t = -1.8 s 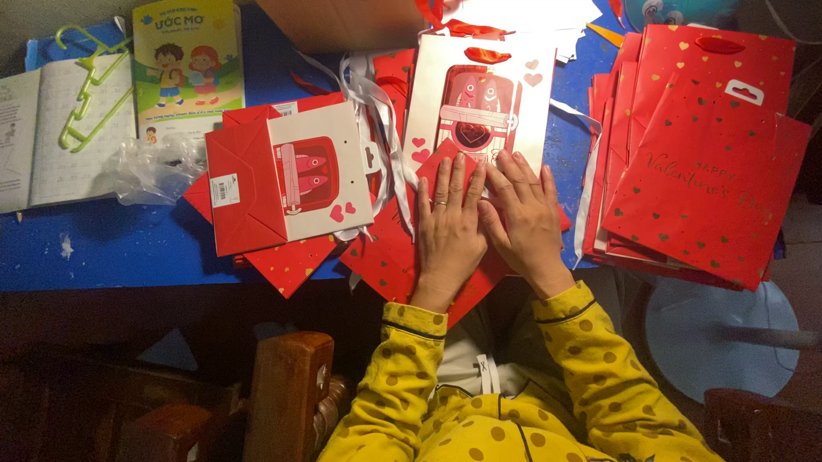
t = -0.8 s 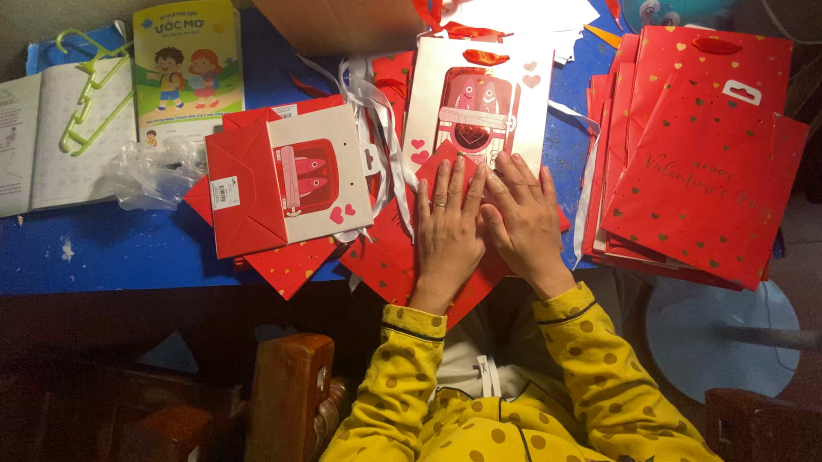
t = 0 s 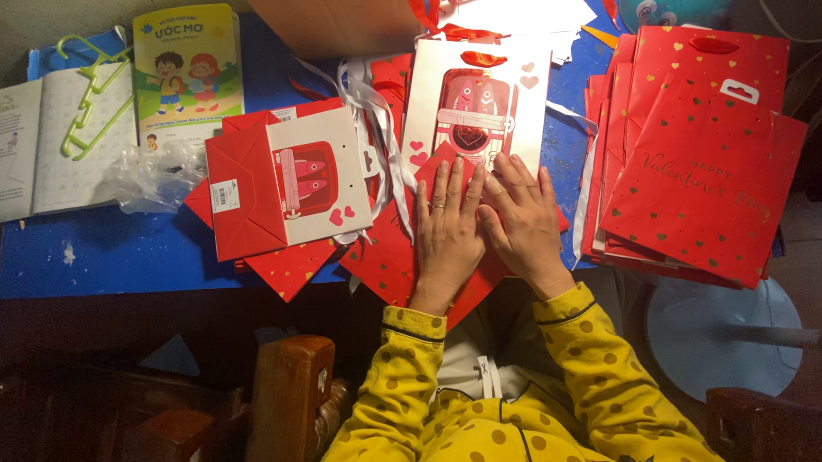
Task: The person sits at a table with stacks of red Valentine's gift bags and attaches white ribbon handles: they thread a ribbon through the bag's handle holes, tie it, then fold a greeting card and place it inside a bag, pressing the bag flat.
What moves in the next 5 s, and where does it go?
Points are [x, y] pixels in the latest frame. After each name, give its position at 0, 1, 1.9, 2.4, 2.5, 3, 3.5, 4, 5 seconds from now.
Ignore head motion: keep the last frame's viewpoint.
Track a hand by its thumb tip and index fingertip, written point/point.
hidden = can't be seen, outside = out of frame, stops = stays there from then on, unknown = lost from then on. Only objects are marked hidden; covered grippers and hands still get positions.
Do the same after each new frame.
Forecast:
red Valentine's gift bag with gold hearts: [447, 241] [447, 241] [446, 235] [439, 250] [444, 242] [499, 259] [436, 218] [446, 227] [444, 228]
white ribbon handle: hidden hidden [486, 186] [502, 210] [510, 212] [565, 244] [500, 194] [501, 198] [496, 215]
left hand: [483, 211]/[479, 165] [485, 205]/[477, 161] [474, 202]/[474, 181] [489, 210]/[491, 183] [493, 211]/[497, 186] [574, 243]/[555, 208] [522, 196]/[494, 159] [501, 199]/[491, 199] [495, 203]/[484, 207]
right hand: [479, 208]/[484, 171] [484, 200]/[489, 162] [513, 209]/[509, 185] [511, 237]/[513, 202] [517, 241]/[526, 211] [606, 268]/[628, 247] [520, 222]/[531, 197] [510, 200]/[511, 161] [507, 199]/[512, 185]

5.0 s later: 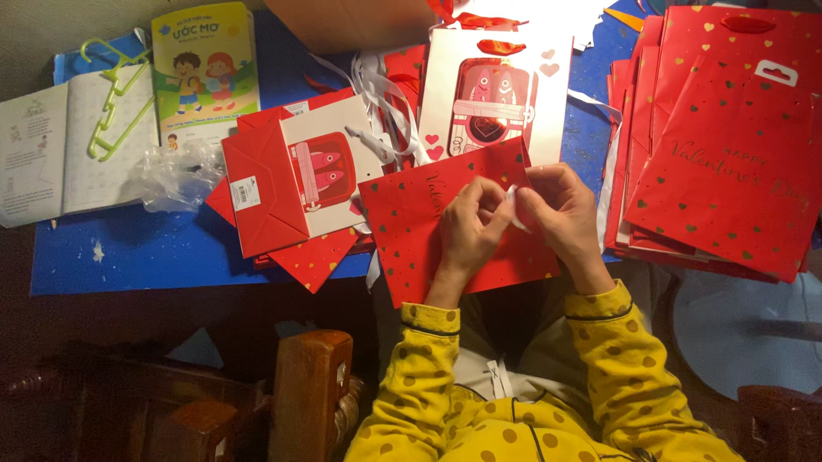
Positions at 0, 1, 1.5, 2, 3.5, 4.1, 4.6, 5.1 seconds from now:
white ribbon handle: [512, 208] [504, 222] [494, 212] [508, 224] [497, 208] [492, 210] [488, 205] [485, 209]
left hand: [512, 196]/[500, 200] [504, 194]/[495, 192] [485, 188]/[479, 194] [508, 192]/[504, 179] [511, 198]/[507, 184] [511, 194]/[504, 186] [512, 193]/[493, 166] [505, 192]/[495, 182]
right hand: [524, 192]/[529, 177] [519, 197]/[518, 192] [518, 199]/[511, 191] [526, 190]/[523, 184] stops

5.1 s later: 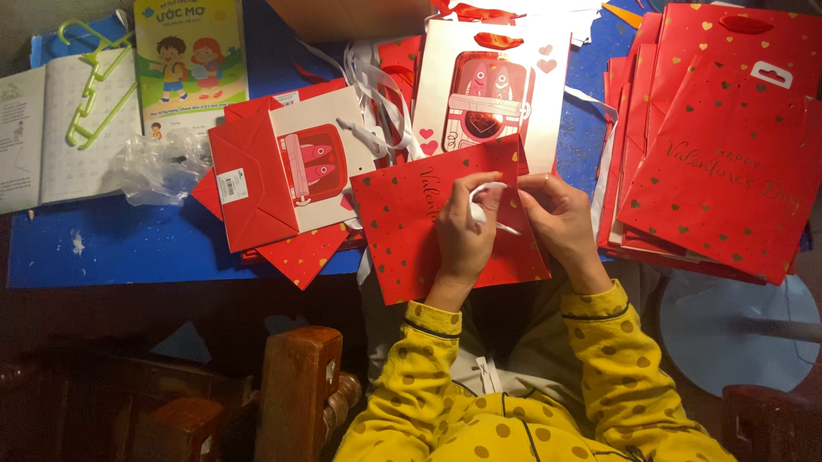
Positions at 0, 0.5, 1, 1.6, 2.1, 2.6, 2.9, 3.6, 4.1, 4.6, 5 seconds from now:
red Valentine's gift bag with gold hearts: [451, 219] [452, 220] [452, 220] [452, 219] [453, 219] [451, 219] [452, 218] [470, 188] [457, 194] stops
white ribbon handle: [478, 205] [483, 212] [492, 213] [495, 211] [493, 212] [494, 213] [488, 215] [416, 212] [412, 203] [412, 203] [420, 210]
left hand: [498, 188]/[488, 178] [501, 191]/[486, 173] [508, 192]/[498, 168] [508, 191]/[502, 180] [508, 192]/[500, 186] [501, 197]/[494, 192] [497, 187]/[488, 187] [524, 228]/[519, 211] [518, 220]/[510, 210] stops
right hand: [518, 193]/[516, 183] [521, 192]/[518, 182] [522, 192]/[518, 181] [525, 189]/[521, 180] [523, 188]/[518, 182] [517, 190]/[514, 187] [524, 181]/[519, 177] [553, 164]/[547, 157] [542, 228]/[529, 208] [536, 218]/[526, 212] [546, 208]/[541, 194]

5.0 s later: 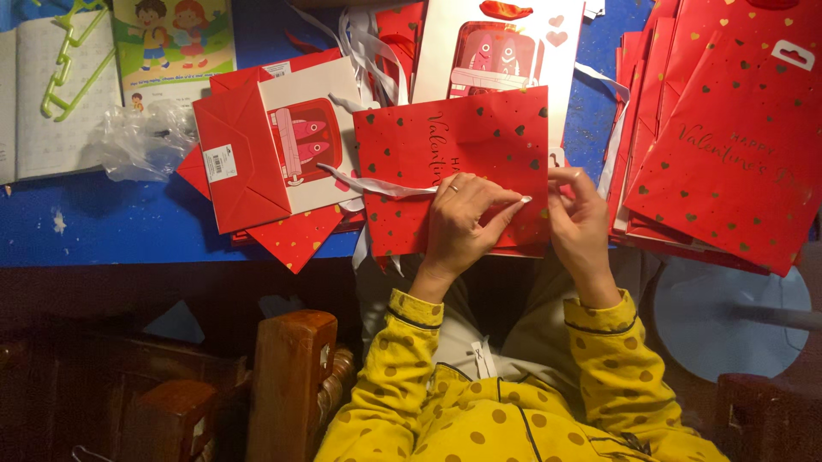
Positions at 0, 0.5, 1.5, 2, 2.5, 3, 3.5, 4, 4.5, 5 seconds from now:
white ribbon handle: [417, 191] [423, 193] [436, 202] [512, 202] [525, 198] [556, 200] [570, 200] [578, 196] [584, 192] [590, 197]
right hand: [547, 192]/[542, 178] [555, 182]/[551, 177] [547, 201]/[553, 174] [562, 183]/[556, 181] [558, 191]/[552, 184] [547, 205]/[541, 188] [545, 201]/[540, 188] [548, 195]/[546, 183] stops

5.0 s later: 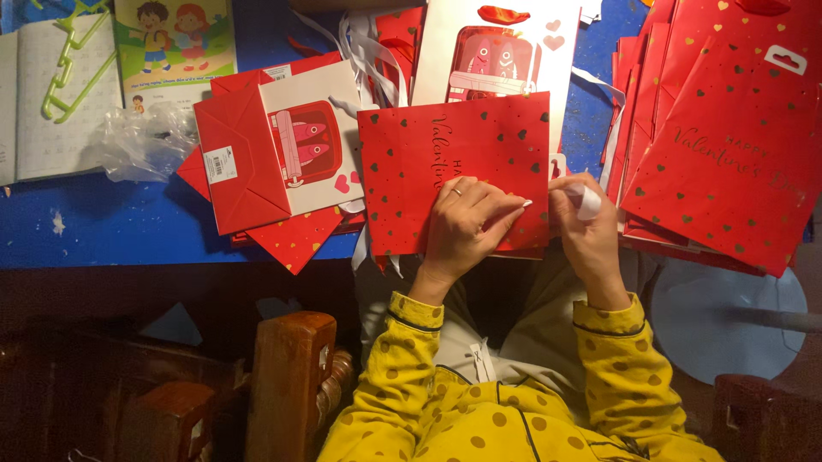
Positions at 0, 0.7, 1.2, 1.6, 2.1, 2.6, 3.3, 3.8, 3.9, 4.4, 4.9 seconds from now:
red Valentine's gift bag with gold hearts: [456, 176] [458, 176] [458, 177] [460, 177] [459, 177] [457, 177] [457, 177] [459, 175] [461, 174] [484, 171] [484, 171]
white ribbon handle: [587, 200] [572, 215] [569, 219] [576, 208] [568, 218] [562, 218] [558, 218] [589, 200] [616, 200] [503, 177] [392, 80]
left hand: [521, 209]/[518, 202] [524, 211]/[518, 202] [522, 212]/[518, 204] [521, 213]/[521, 203] [520, 215]/[520, 205] [520, 217]/[525, 204] [522, 214]/[521, 204] [529, 212]/[526, 197] [532, 212]/[528, 193] [460, 187]/[456, 174] [398, 197]/[396, 184]
right hand: [550, 197]/[548, 191] [545, 209]/[543, 193] [544, 212]/[541, 193] [552, 198]/[550, 196] [555, 209]/[542, 198] [542, 213]/[535, 197] [540, 210]/[539, 202] [571, 188]/[575, 187] [589, 185]/[593, 183] [484, 174]/[477, 155] [445, 28]/outside

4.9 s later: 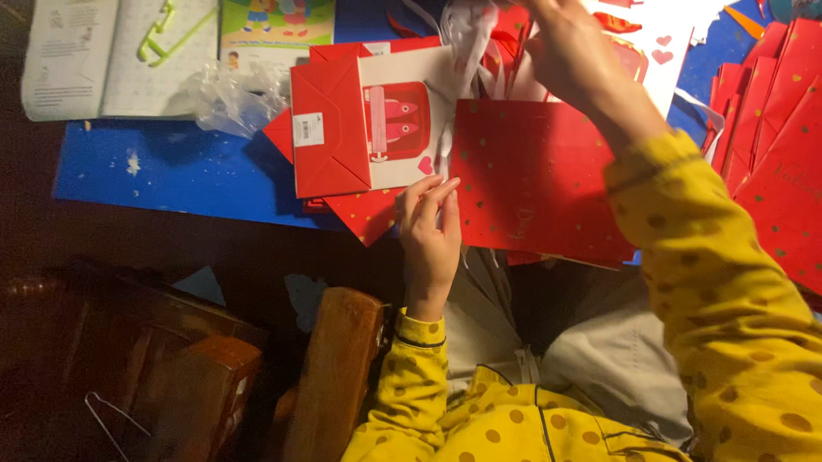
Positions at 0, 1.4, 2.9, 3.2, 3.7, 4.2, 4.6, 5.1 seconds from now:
red Valentine's gift bag with gold hearts: [546, 180] [514, 154] [511, 164] [514, 164] [505, 159] stops
white ribbon handle: hidden [592, 163] [558, 202] [551, 190] [534, 165] [550, 157] [550, 170] [552, 183]
left hand: [450, 193]/[451, 179] [585, 184]/[579, 159] [573, 177]/[569, 170] [550, 173]/[546, 170] [526, 162]/[522, 161] [579, 176]/[555, 130] [550, 150]/[546, 151] [573, 154]/[568, 136]
right hand: [525, 35]/outside [604, 191]/[619, 165] [573, 189]/[574, 190] [599, 188]/[597, 174] [578, 182]/[577, 171] [575, 181]/[577, 183] [580, 179]/[581, 176] [580, 178]/[580, 168]

